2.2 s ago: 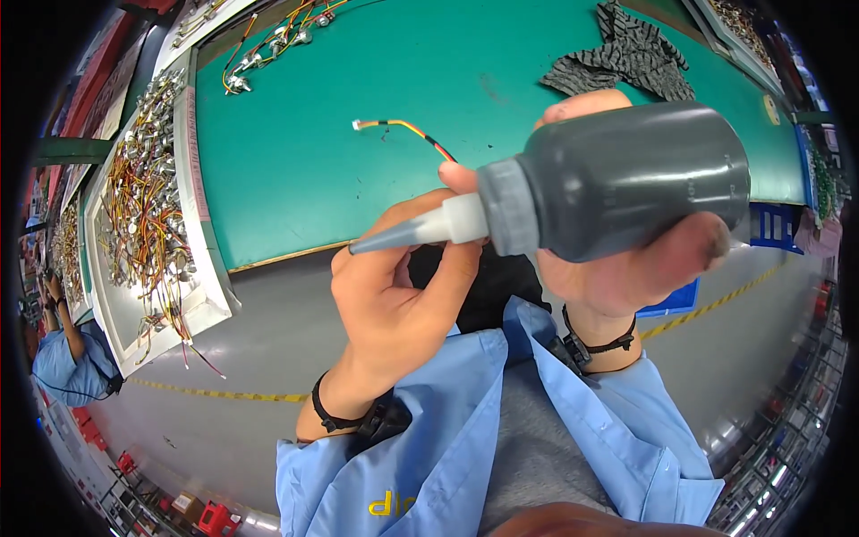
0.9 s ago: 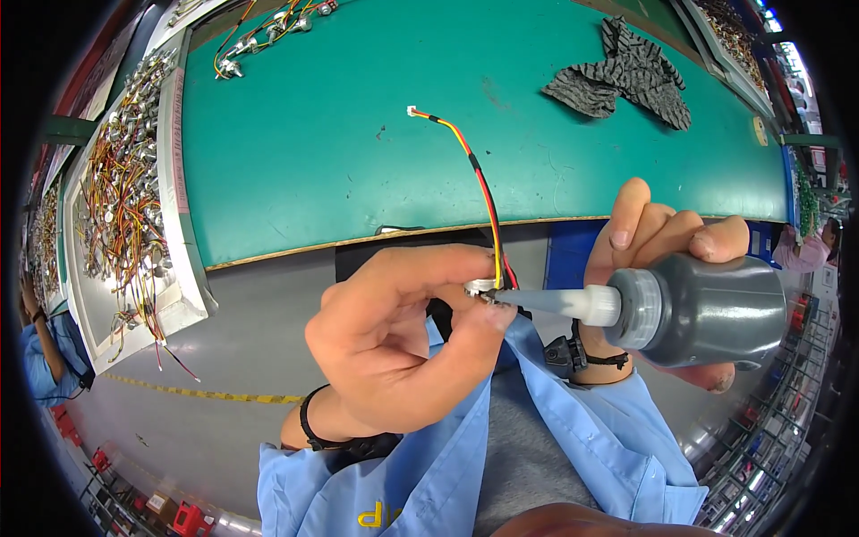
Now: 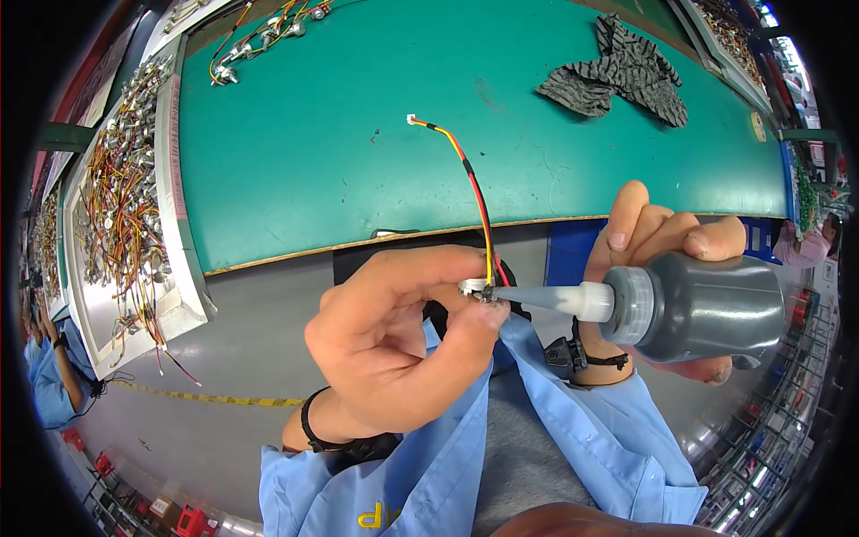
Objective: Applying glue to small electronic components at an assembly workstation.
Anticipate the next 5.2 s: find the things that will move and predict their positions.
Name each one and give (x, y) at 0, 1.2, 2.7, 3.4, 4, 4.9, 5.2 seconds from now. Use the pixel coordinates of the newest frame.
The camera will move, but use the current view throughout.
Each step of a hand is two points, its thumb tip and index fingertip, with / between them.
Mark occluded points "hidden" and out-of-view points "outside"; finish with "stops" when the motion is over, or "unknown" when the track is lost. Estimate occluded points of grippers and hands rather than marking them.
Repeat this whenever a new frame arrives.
dark gray glue squeeze bottle: (682, 307) (684, 304) (688, 337) (691, 334) (690, 332) (701, 322) (721, 292)
left hand: (481, 307)/(466, 254) (480, 311)/(466, 255) (488, 311)/(475, 262) (489, 304)/(473, 257) (480, 301)/(469, 260) (489, 314)/(500, 251) (488, 311)/(507, 242)
right hand: (710, 405)/(702, 237) (713, 398)/(700, 243) (684, 447)/(720, 277) (678, 442)/(720, 284) (686, 440)/(718, 281) (706, 419)/(723, 269) (750, 377)/(745, 242)

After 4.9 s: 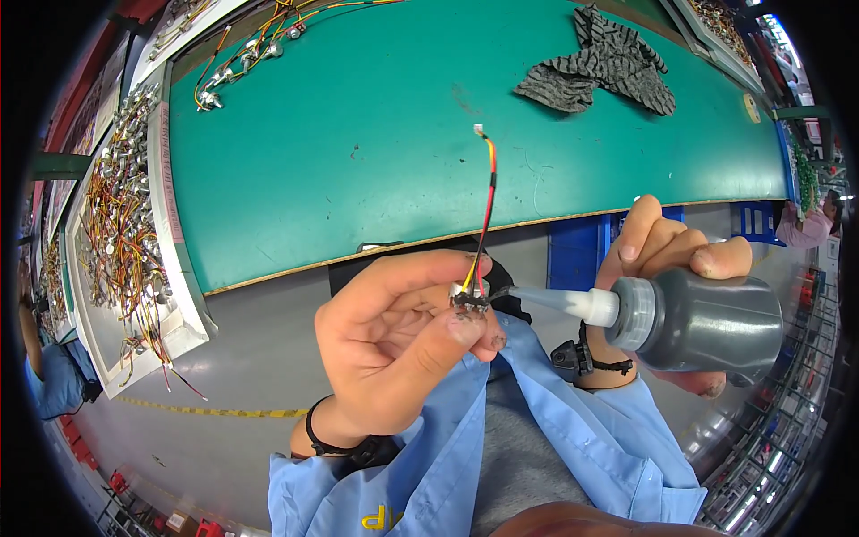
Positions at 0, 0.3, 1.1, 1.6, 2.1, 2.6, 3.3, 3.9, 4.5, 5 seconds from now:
dark gray glue squeeze bottle: (687, 321) (710, 286) (704, 344) (695, 164) (622, 120) (617, 113) (684, 177) (671, 156) (662, 159) (680, 171)
metal potentiometer with red and yellow wires: (470, 294) (465, 293) (480, 295) (238, 125) outside outside hidden hidden hidden hidden
gray and black striped cloth: (600, 64) (600, 64) (600, 64) (600, 64) (600, 64) (600, 64) (600, 64) (689, 84) (691, 97) (669, 80)
left hand: (462, 325)/(468, 263) (460, 323)/(474, 253) (469, 312)/(452, 266) (221, 148)/(216, 103) outside outside (561, 96)/(572, 62) (636, 69)/(627, 56) (633, 108)/(633, 94) (600, 63)/(597, 51)
right hand: (698, 421)/(709, 263) (747, 373)/(734, 231) (726, 425)/(740, 266) (717, 168)/(680, 139) (651, 119)/(612, 109) (641, 110)/(602, 97) (707, 191)/(679, 158) (693, 167)/(667, 140) (696, 171)/(657, 149) (702, 178)/(680, 157)

